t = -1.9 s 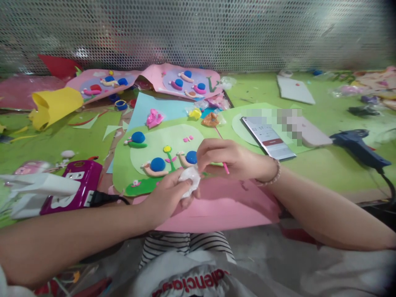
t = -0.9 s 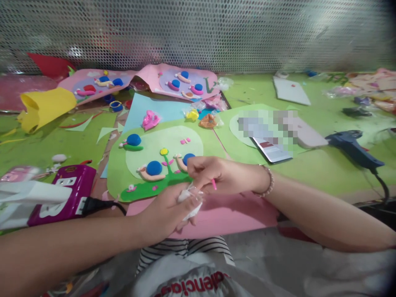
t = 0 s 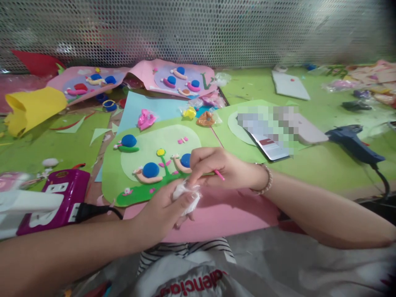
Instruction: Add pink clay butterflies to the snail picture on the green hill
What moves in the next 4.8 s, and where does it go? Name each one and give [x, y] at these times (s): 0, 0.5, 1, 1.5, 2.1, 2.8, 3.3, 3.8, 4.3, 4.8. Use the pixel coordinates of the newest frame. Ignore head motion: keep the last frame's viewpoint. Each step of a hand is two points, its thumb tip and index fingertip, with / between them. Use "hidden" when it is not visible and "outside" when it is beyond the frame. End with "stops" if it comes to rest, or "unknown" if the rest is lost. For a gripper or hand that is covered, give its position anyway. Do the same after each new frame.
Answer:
white clay in clear plastic bag: [187, 198] [188, 200] [188, 199] [187, 198] [190, 202] [189, 200] [191, 201] [195, 203] stops
thin pink sculpting tool: [216, 172] [215, 185] [220, 184] [218, 176] [224, 190] [220, 192] [216, 142] [201, 135] stops
left hand: [198, 188]/[195, 198] [198, 191]/[192, 209] [198, 192]/[193, 208] [199, 193]/[193, 201] [203, 199]/[193, 209] [204, 196]/[193, 209] [203, 200]/[199, 202] [206, 207]/[200, 214] [208, 208]/[199, 216] [206, 205]/[201, 213]
right hand: [193, 183]/[190, 188] [196, 185]/[195, 185] [196, 190]/[190, 189] [196, 185]/[189, 191] [202, 193]/[193, 192] [197, 185]/[191, 186] [201, 140]/[199, 143] [191, 135]/[190, 136] [188, 136]/[184, 139] [190, 135]/[184, 138]

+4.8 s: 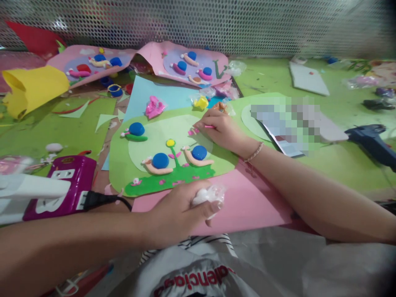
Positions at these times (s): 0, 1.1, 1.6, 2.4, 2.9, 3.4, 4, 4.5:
white clay in clear plastic bag: [209, 197] [208, 197] [208, 197] [206, 193] [206, 195] [206, 195] [204, 189] [203, 188]
thin pink sculpting tool: [212, 127] [214, 131] [214, 133] [238, 124] [243, 171] [246, 178] [249, 141] [233, 128]
left hand: [223, 201]/[215, 208] [223, 199]/[212, 210] [224, 200]/[211, 211] [220, 193]/[213, 200] [218, 191]/[207, 199] [219, 192]/[208, 201] [216, 186]/[210, 195] [216, 184]/[210, 195]
right hand: [202, 126]/[194, 129] [204, 132]/[194, 131] [205, 132]/[194, 131] [218, 128]/[211, 133] [217, 179]/[207, 186] [220, 189]/[209, 190] [215, 154]/[216, 160] [206, 134]/[204, 137]

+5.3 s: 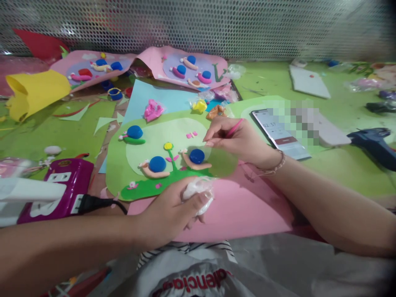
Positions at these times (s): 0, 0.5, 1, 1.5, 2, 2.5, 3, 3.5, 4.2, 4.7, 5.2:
thin pink sculpting tool: [233, 130] [230, 126] [210, 131] [210, 134] [210, 138] [210, 140] [210, 140] [213, 142] [211, 143] [211, 142] [234, 135]
right hand: [203, 142]/[206, 142] [206, 130]/[205, 137] [201, 130]/[194, 131] [205, 133]/[193, 130] [206, 136]/[192, 132] [206, 137]/[193, 133] [207, 138]/[194, 132] [209, 138]/[197, 135] [208, 139]/[198, 136] [209, 139]/[196, 134] [213, 142]/[204, 144]

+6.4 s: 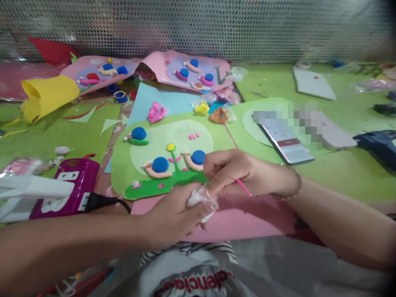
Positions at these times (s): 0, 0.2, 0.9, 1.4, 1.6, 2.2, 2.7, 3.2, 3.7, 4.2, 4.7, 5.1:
thin pink sculpting tool: [238, 181] [241, 181] [247, 145] [234, 133] [234, 135] [214, 132] [204, 139] [205, 138] [223, 116] [215, 119] [213, 121] [211, 123]
left hand: [219, 200]/[205, 209] [216, 198]/[205, 208] [215, 196]/[211, 201] [216, 197]/[210, 203] [216, 196]/[208, 203] [217, 198]/[207, 207] [219, 199]/[210, 210] [221, 199]/[212, 210] [218, 200]/[214, 209] [220, 204]/[202, 218] [223, 202]/[214, 219] [222, 203]/[207, 219]
right hand: [213, 190]/[205, 199] [212, 192]/[207, 197] [214, 166]/[214, 165] [206, 146]/[208, 146] [206, 144]/[206, 147] [199, 135]/[196, 136] [198, 136]/[189, 133] [199, 137]/[193, 135] [227, 101]/[209, 120] [208, 111]/[206, 132] [204, 115]/[205, 135] [202, 116]/[203, 135]

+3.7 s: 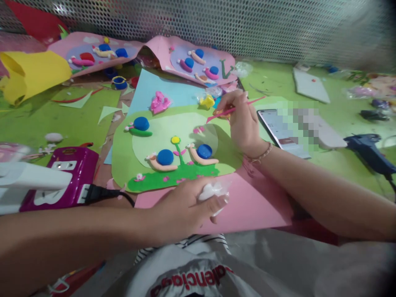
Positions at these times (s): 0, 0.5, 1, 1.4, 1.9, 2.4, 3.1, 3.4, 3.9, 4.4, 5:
thin pink sculpting tool: [234, 109] [226, 111] [224, 113] [222, 115] [221, 112] [222, 108] [218, 109] stops
left hand: [229, 193]/[221, 202] [231, 197]/[212, 210] [236, 195]/[224, 212] [235, 196]/[218, 211] [229, 199]/[215, 207] [231, 199]/[214, 207] [230, 201]/[217, 210] [229, 201]/[217, 208] [230, 201]/[219, 205] [230, 200]/[218, 210] [229, 199]/[215, 209]
right hand: [242, 92]/[218, 112] [222, 102]/[214, 125] [216, 106]/[213, 127] [214, 106]/[210, 128] [213, 104]/[212, 113] [213, 103]/[218, 110] [212, 103]/[213, 111] [210, 101]/[212, 109] [212, 100]/[213, 109] [210, 102]/[213, 111] [208, 103]/[212, 112]

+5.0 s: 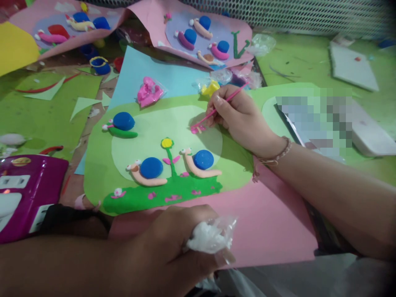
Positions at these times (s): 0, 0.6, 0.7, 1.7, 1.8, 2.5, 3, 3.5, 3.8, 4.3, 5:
white clay in clear plastic bag: [211, 235] [211, 235] [211, 236] [211, 235] [210, 235] [210, 232] [209, 230] [204, 226] [209, 248] [209, 228] [209, 229]
thin pink sculpting tool: [220, 106] [220, 106] [220, 107] [221, 105] [222, 105] [220, 106] [223, 105] [255, 205] [271, 217] [243, 97] [223, 108]
left hand: [230, 245]/[209, 259] [235, 243]/[208, 259] [233, 246]/[209, 261] [233, 242]/[202, 256] [234, 241]/[203, 258] [228, 243]/[210, 257] [229, 236]/[210, 251] [221, 219]/[212, 222] [232, 251]/[218, 249] [234, 235]/[213, 246] [229, 238]/[202, 256]
right hand: [210, 95]/[215, 107] [211, 97]/[214, 109] [212, 95]/[214, 109] [208, 96]/[212, 110] [209, 95]/[213, 110] [208, 93]/[213, 108] [219, 89]/[217, 109] [226, 211]/[218, 238] [231, 251]/[233, 270] [275, 60]/[232, 100] [212, 101]/[219, 108]

